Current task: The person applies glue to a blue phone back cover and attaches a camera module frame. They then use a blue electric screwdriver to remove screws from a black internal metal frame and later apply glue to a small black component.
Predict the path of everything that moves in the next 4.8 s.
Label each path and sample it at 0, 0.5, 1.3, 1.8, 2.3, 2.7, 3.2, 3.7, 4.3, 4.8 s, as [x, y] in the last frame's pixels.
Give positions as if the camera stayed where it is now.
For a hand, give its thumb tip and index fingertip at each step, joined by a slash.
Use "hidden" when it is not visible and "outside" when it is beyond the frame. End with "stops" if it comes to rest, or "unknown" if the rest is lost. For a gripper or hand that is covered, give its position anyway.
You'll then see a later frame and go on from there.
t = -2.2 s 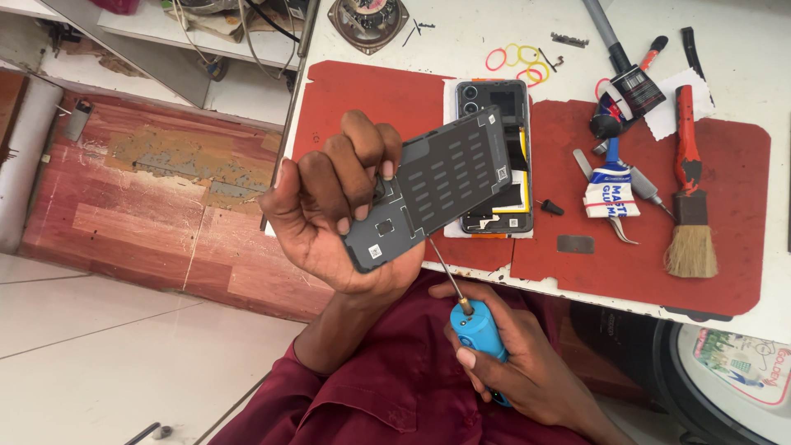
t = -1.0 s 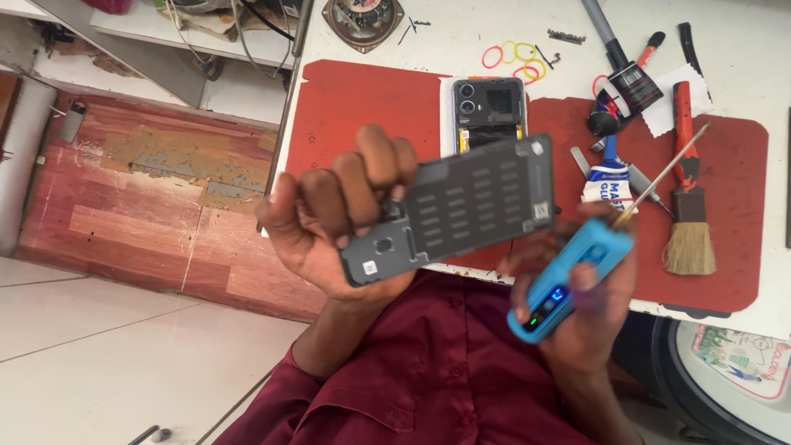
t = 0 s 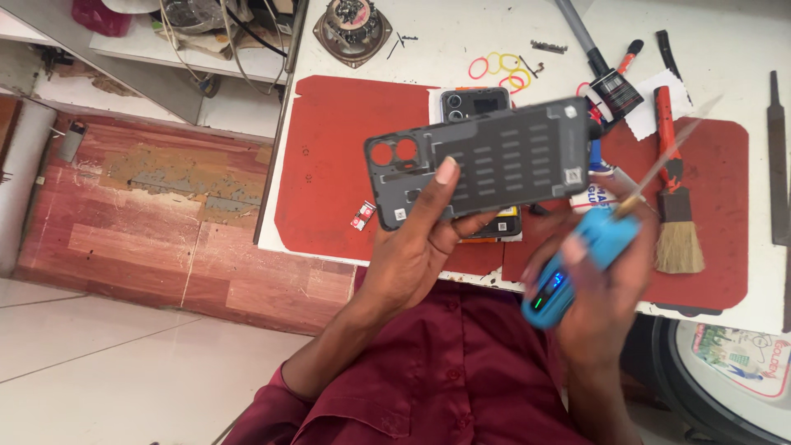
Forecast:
dark gray phone back cover: [477, 163] [467, 165] [462, 165] [453, 164] [454, 165] [453, 166] [453, 165] [452, 166] [448, 165] [438, 164]
blue electric screwdriver: [578, 265] [486, 329] [488, 327] [499, 323] [497, 326] [500, 323] [506, 321] [509, 320] [512, 318] [514, 315]
left hand: [443, 170]/[472, 149] [433, 170]/[457, 142] [426, 171]/[454, 157] [416, 172]/[450, 158] [418, 172]/[449, 161] [418, 174]/[452, 161] [418, 173]/[450, 159] [417, 173]/[448, 160] [412, 173]/[443, 162] [401, 172]/[430, 160]
right hand: [571, 245]/[600, 191] [460, 328]/[453, 276] [462, 326]/[459, 277] [471, 315]/[472, 269] [471, 319]/[468, 272] [474, 319]/[474, 271] [479, 315]/[479, 269] [483, 314]/[483, 266] [485, 312]/[487, 264] [488, 308]/[492, 261]

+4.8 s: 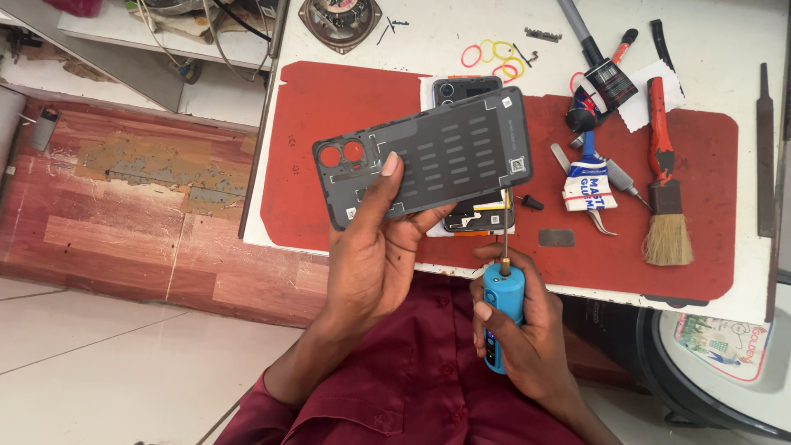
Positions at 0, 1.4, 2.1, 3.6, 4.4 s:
dark gray phone back cover: [424, 157] [342, 184] [349, 185] [348, 197] [350, 195]
blue electric screwdriver: [503, 309] [478, 309] [467, 313] [476, 310] [476, 309]
left hand: [385, 165]/[417, 152] [384, 150]/[467, 113] [398, 152]/[467, 133] [404, 160]/[467, 145] [408, 160]/[471, 154]
right hand: [477, 302]/[481, 255] [453, 309]/[449, 253] [441, 314]/[438, 266] [450, 302]/[447, 262] [448, 301]/[448, 262]

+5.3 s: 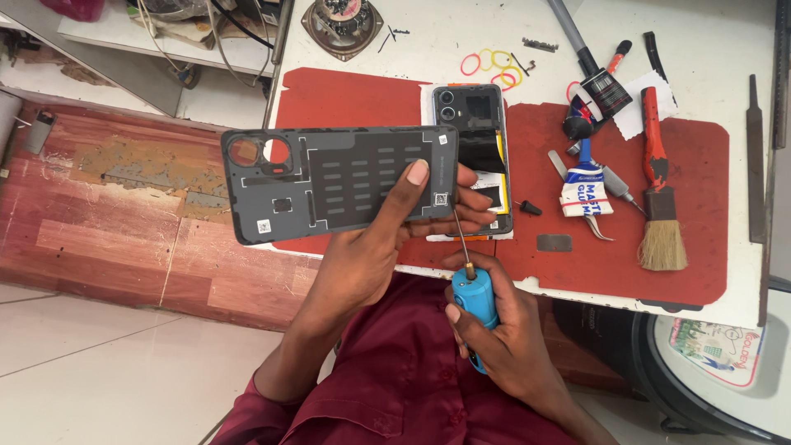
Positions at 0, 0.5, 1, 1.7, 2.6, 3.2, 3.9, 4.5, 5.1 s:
dark gray phone back cover: [342, 182] [344, 190] [350, 198] [366, 214] [357, 196] [368, 202] [375, 210] [353, 182] [355, 173]
blue electric screwdriver: [476, 313] [476, 312] [478, 307] [487, 301] [482, 306] [486, 301] [493, 300] [493, 312] [492, 316]
left hand: [409, 162]/[465, 174] [409, 170]/[465, 183] [419, 181]/[470, 190] [440, 196]/[484, 183] [421, 189]/[469, 170] [430, 203]/[474, 183] [438, 210]/[486, 192] [419, 228]/[461, 170] [402, 215]/[448, 179]
right hand: [448, 307]/[446, 265] [450, 306]/[448, 263] [451, 303]/[455, 261] [460, 293]/[467, 250] [454, 305]/[458, 257] [460, 297]/[469, 248] [470, 286]/[479, 242] [463, 315]/[459, 259] [463, 318]/[460, 270]

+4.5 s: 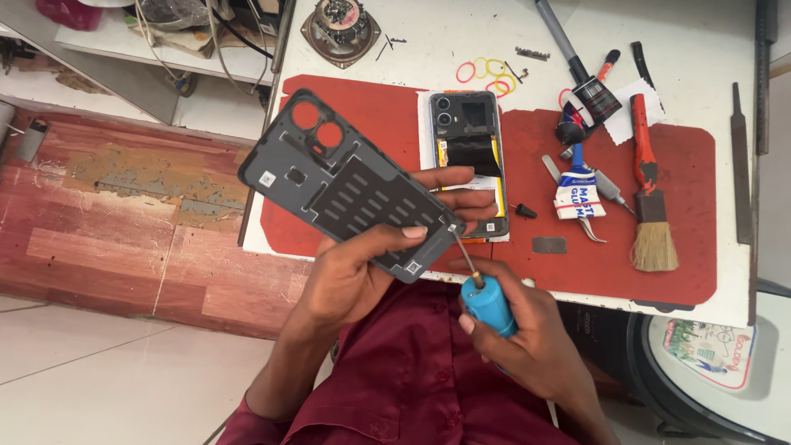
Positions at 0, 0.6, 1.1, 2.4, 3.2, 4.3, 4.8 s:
dark gray phone back cover: [353, 189] [356, 180] [355, 178] [373, 180] [387, 189] [370, 180] [373, 180]
left hand: [419, 233]/[459, 176] [402, 221]/[446, 185] [401, 217]/[441, 195] [413, 227]/[455, 213] [426, 237]/[460, 215] [414, 219]/[448, 196] [415, 220]/[449, 199]

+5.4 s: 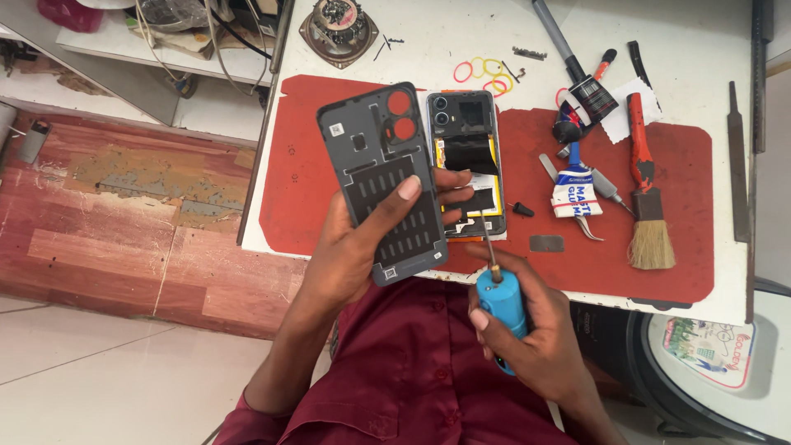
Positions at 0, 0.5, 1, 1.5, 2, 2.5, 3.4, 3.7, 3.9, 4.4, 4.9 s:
dark gray phone back cover: [383, 187] [400, 192] [407, 197] [412, 201] [412, 200] [423, 211] [433, 212] [433, 215] [436, 219] stops
left hand: [407, 177]/[447, 172] [423, 186]/[461, 184] [429, 190]/[464, 192] [435, 197]/[467, 195] [437, 198]/[471, 194] [447, 208]/[479, 201] [442, 198]/[479, 177] [443, 198]/[481, 179] stops
right hand: [473, 313]/[473, 252] [464, 309]/[465, 253] [464, 307]/[465, 260] [467, 307]/[471, 253] [468, 305]/[474, 251] [476, 303]/[480, 250] [472, 299]/[482, 242] [472, 298]/[481, 246] [474, 296]/[482, 245] stops

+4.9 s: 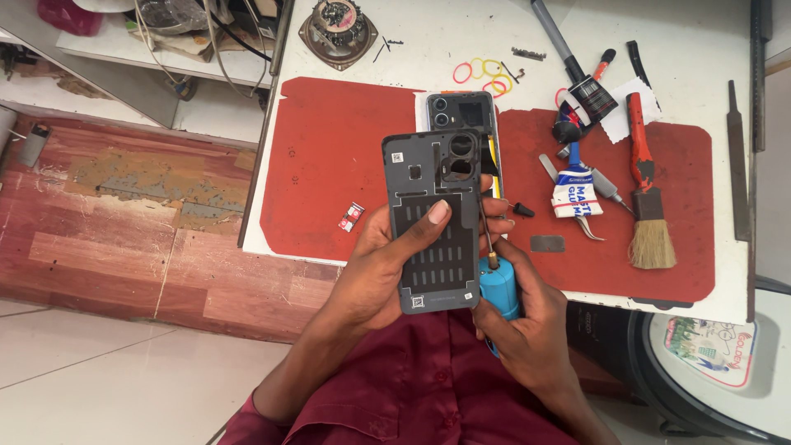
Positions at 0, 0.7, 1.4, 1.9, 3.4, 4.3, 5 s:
dark gray phone back cover: [434, 222] [446, 234] [432, 229] [440, 239] [429, 232] [435, 245] [453, 255]
blue electric screwdriver: [499, 300] [506, 298] [506, 302] [521, 290] [529, 271] [525, 276] [527, 279]
left hand: [442, 204]/[481, 183] [451, 217]/[483, 184] [436, 208]/[471, 175] [446, 222]/[483, 196] [435, 186]/[479, 160] [438, 198]/[483, 169] [456, 209]/[496, 176]
right hand: [472, 297]/[484, 242] [480, 295]/[496, 236] [476, 300]/[490, 242] [499, 279]/[512, 222] [503, 278]/[503, 218] [499, 277]/[500, 224] [502, 275]/[509, 218]

